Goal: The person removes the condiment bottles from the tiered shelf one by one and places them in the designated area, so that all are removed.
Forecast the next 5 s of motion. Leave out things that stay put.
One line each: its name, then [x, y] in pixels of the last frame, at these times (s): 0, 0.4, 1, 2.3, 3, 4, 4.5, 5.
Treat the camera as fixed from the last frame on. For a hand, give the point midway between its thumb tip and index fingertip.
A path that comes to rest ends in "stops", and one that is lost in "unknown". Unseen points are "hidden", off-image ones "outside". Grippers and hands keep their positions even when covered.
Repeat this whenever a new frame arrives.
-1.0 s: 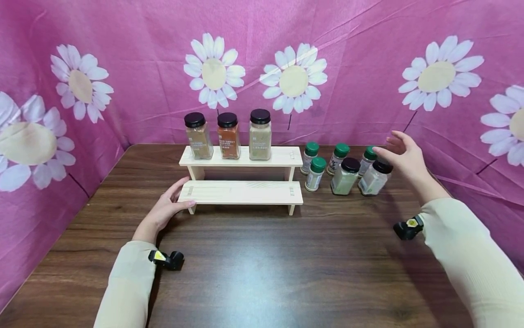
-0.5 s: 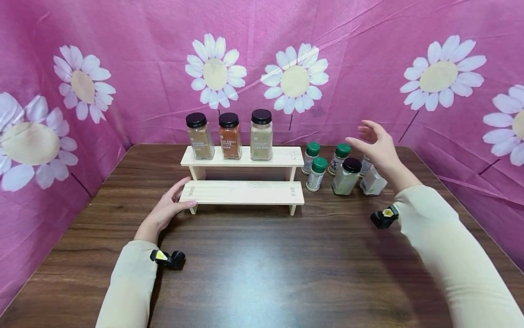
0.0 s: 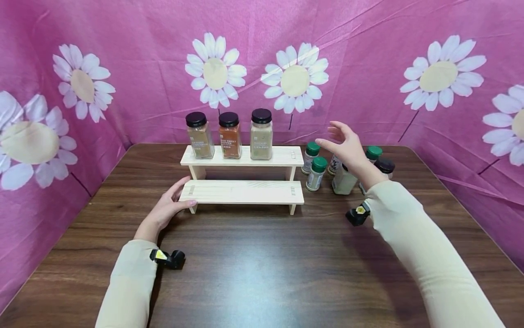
black-lidded jar of pale beige spice: [261, 136] [261, 136] [261, 136] [261, 135] [274, 139] [313, 161] [327, 172] [332, 183]
right hand: [330, 129] [307, 132] [281, 136] [264, 133] [277, 137] [317, 158] [332, 172] [336, 183]

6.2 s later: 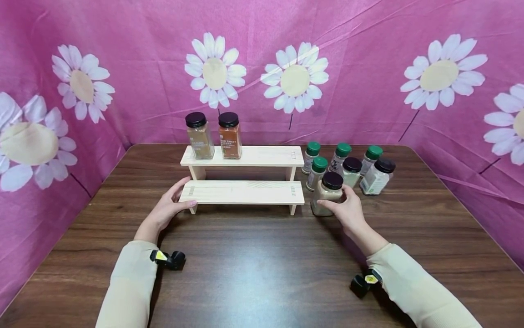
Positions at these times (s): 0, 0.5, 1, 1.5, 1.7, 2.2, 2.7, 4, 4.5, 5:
right hand: [332, 195] [331, 196] [332, 194] [336, 188] [338, 181] [341, 163] [326, 143] [262, 129] [241, 138] [234, 138]

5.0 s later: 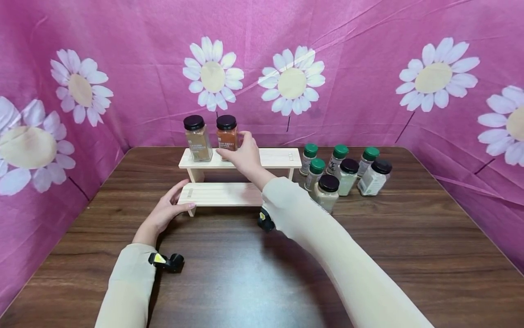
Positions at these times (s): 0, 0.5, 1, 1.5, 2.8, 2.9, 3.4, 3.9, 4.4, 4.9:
black-lidded jar of red spice: [228, 138] [227, 138] [228, 138] [230, 139] [251, 133] [254, 134] [279, 140] [308, 145] [344, 147] [367, 153]
right hand: [232, 140] [230, 135] [229, 133] [231, 134] [251, 129] [254, 130] [280, 135] [311, 139] [346, 142] [371, 148]

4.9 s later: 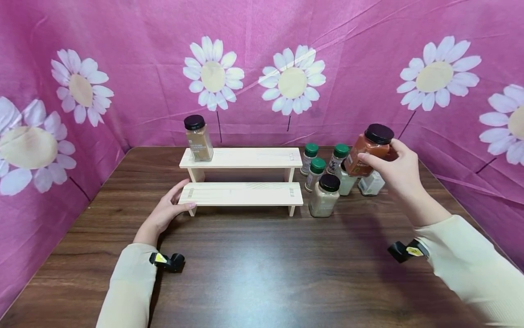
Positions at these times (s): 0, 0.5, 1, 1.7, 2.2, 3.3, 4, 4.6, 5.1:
black-lidded jar of red spice: [368, 152] [376, 164] [372, 176] [362, 189] [356, 196] stops
right hand: [372, 148] [384, 161] [382, 175] [368, 189] [364, 196] [360, 196] [361, 195] [372, 178] [371, 158]

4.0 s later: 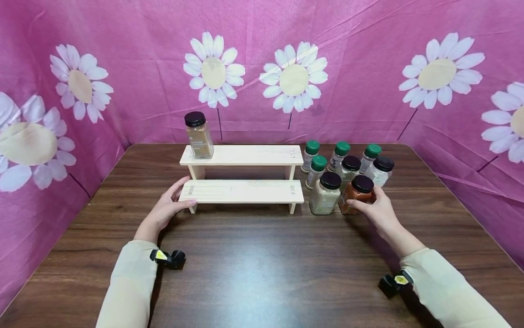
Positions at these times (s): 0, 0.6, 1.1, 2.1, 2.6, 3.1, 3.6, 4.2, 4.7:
right hand: [362, 194] [374, 177] [372, 156] [321, 128] [279, 125] [244, 131] [221, 136] [207, 138] [201, 134]

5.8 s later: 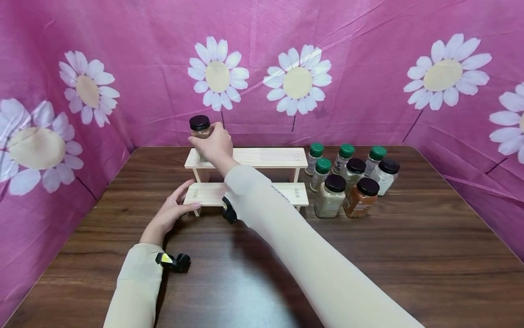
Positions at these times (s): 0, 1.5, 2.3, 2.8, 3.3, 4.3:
black-lidded jar of brown spice: [202, 138] [240, 121] [287, 115] [319, 116] [352, 113] [412, 135]
right hand: [203, 133] [240, 112] [286, 106] [321, 105] [354, 103] [421, 126]

